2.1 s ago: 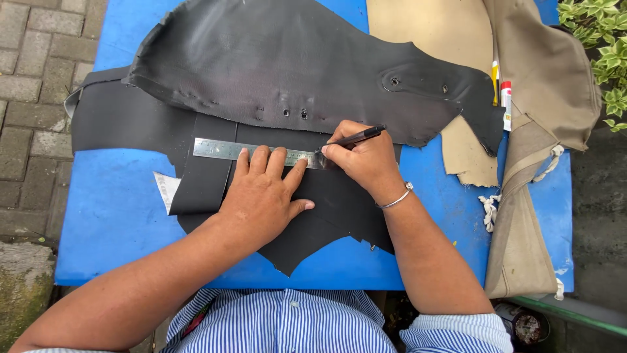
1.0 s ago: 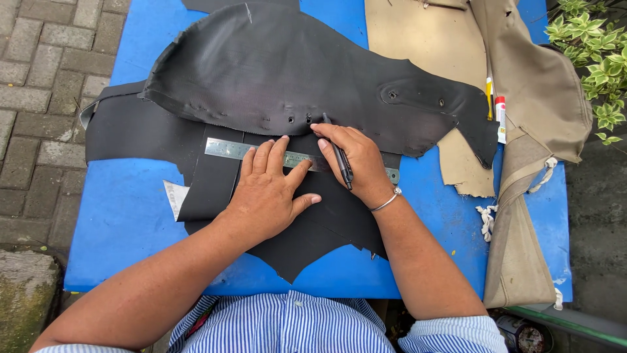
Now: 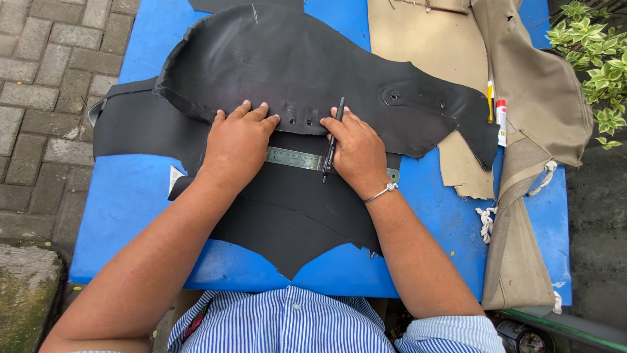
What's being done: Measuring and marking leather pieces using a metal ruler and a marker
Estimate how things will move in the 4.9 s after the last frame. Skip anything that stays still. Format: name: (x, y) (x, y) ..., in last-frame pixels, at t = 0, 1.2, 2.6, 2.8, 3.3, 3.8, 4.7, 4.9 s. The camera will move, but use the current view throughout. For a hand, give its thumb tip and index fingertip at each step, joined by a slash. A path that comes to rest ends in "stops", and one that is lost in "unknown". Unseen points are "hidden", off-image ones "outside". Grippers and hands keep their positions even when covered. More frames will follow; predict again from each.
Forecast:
black pen: (333, 140) (353, 168) (347, 160) (340, 154) (270, 109) (244, 112) (300, 120) (308, 124)
left hand: (264, 132)/(274, 116) (316, 205)/(313, 167) (314, 198)/(304, 157) (314, 200)/(303, 158) (312, 201)/(301, 161) (309, 201)/(297, 162) (313, 201)/(302, 157) (313, 202)/(302, 158)
right hand: (330, 133)/(323, 120) (341, 166)/(337, 148) (335, 160)/(333, 141) (317, 138)/(308, 117) (242, 118)/(243, 114) (222, 123)/(224, 118) (281, 131)/(280, 128) (290, 133)/(291, 131)

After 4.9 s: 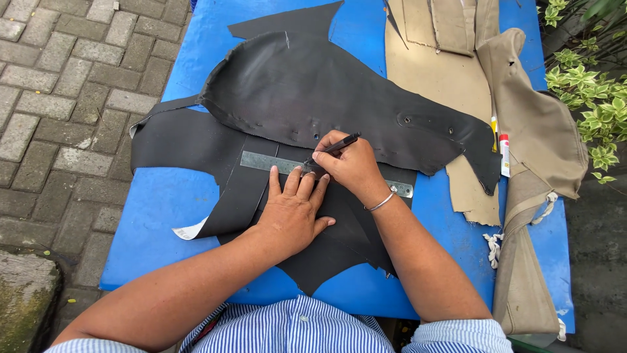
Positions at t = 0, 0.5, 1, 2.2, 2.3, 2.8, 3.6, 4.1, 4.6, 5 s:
black pen: (335, 147) (367, 157) (401, 164) (435, 168) (435, 166) (434, 164) (285, 142) (285, 150) (335, 155) (383, 166)
right hand: (318, 155)/(318, 153) (351, 161)/(352, 162) (383, 168)/(384, 167) (417, 173)/(418, 175) (416, 171)/(419, 174) (413, 169)/(417, 174) (265, 152)/(267, 143) (269, 157)/(269, 149) (320, 163)/(319, 158) (364, 174)/(364, 169)

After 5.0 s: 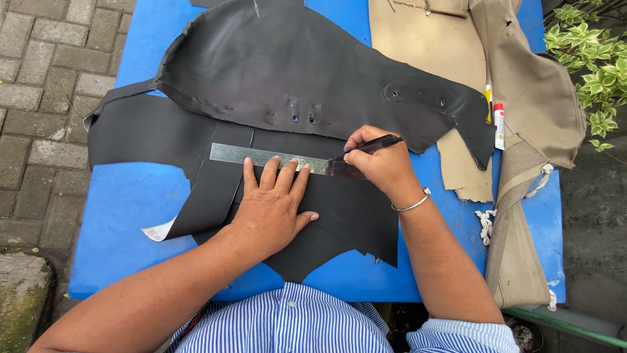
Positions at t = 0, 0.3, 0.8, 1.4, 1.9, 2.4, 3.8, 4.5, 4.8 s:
black pen: (368, 147) (399, 151) (408, 152) (414, 151) (358, 138) (255, 132) (288, 141) (369, 152) (403, 157)
right hand: (349, 156)/(349, 150) (376, 159)/(375, 154) (385, 159)/(385, 155) (397, 161)/(398, 159) (329, 146)/(333, 139) (235, 145)/(233, 133) (275, 150)/(273, 145) (353, 162)/(352, 158) (385, 166)/(382, 162)

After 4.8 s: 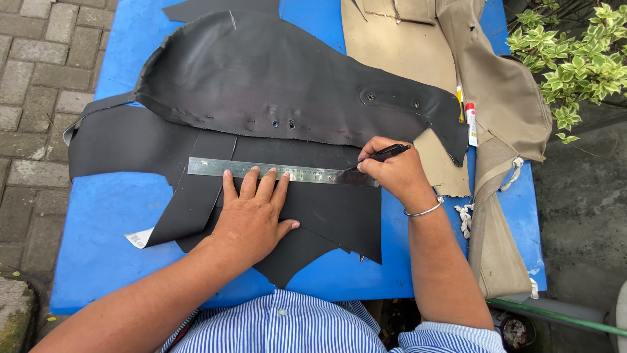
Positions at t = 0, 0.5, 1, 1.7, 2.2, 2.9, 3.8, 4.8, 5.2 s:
black pen: (380, 156) (388, 158) (386, 159) (383, 162) (369, 155) (219, 143) (306, 153) (398, 159) (395, 159)
left hand: (297, 224)/(285, 179) (294, 224)/(282, 181) (218, 229)/(227, 197) (227, 225)/(233, 190) (272, 216)/(256, 178) (272, 219)/(255, 179) (271, 220)/(260, 185) (272, 218)/(260, 180) (279, 219)/(265, 179)
right hand: (363, 165)/(360, 161) (368, 168)/(368, 166) (370, 167)/(366, 166) (365, 169)/(366, 168) (352, 163)/(354, 159) (199, 158)/(197, 150) (292, 163)/(292, 161) (379, 168)/(378, 166) (376, 167)/(377, 167)

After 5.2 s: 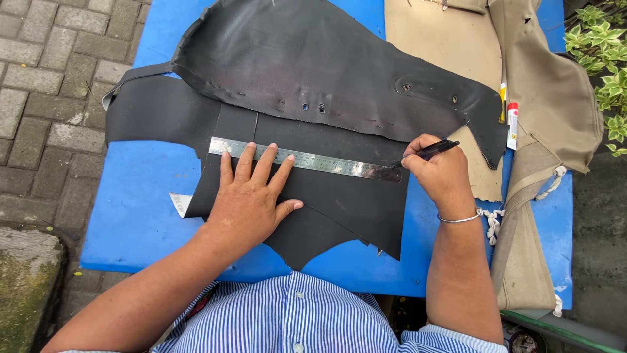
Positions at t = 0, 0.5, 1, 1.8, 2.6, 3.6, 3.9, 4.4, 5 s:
metal ruler: (305, 160) (304, 168) (303, 171) (298, 172) (299, 171) (300, 170) (302, 171) (328, 177) (332, 175)
black pen: (426, 153) (427, 152) (417, 145) (249, 132) (318, 148) (388, 163) stops
left hand: (300, 201)/(290, 160) (295, 209)/(285, 171) (295, 209)/(286, 173) (293, 211)/(285, 173) (293, 212)/(285, 173) (298, 214)/(286, 174) (308, 215)/(288, 174) (333, 222)/(313, 179) (335, 220)/(325, 178)
right hand: (405, 160)/(406, 159) (405, 160)/(406, 160) (391, 150)/(391, 146) (226, 143)/(222, 135) (299, 153)/(302, 151) (367, 167)/(369, 167) stops

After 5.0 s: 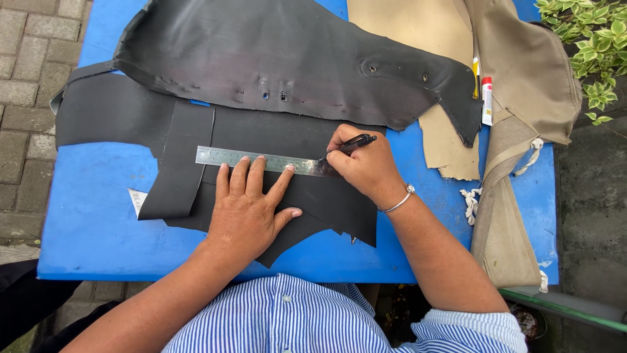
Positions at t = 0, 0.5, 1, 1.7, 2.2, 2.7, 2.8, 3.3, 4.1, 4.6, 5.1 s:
metal ruler: (294, 165) (292, 165) (295, 166) (287, 170) (266, 175) stops
black pen: (348, 147) (378, 151) (407, 155) (410, 160) (293, 141) (203, 127) (200, 129) (243, 137) (316, 150) (311, 148) (311, 143)
left hand: (300, 211)/(288, 168) (300, 209)/(289, 169) (299, 208)/(289, 169) (291, 212)/(280, 174) (271, 218)/(262, 178) (270, 218)/(260, 180) (270, 218)/(260, 180) (269, 218)/(261, 179) (272, 218)/(262, 178) (278, 221)/(263, 180) (288, 217)/(277, 176)
right hand: (334, 153)/(334, 154) (360, 157)/(360, 156) (385, 160)/(386, 159) (391, 166)/(391, 167) (266, 149)/(262, 140) (182, 145)/(180, 138) (181, 146)/(179, 141) (222, 146)/(230, 149) (294, 153)/(299, 159) (292, 151)/(299, 161) (291, 147)/(301, 157)

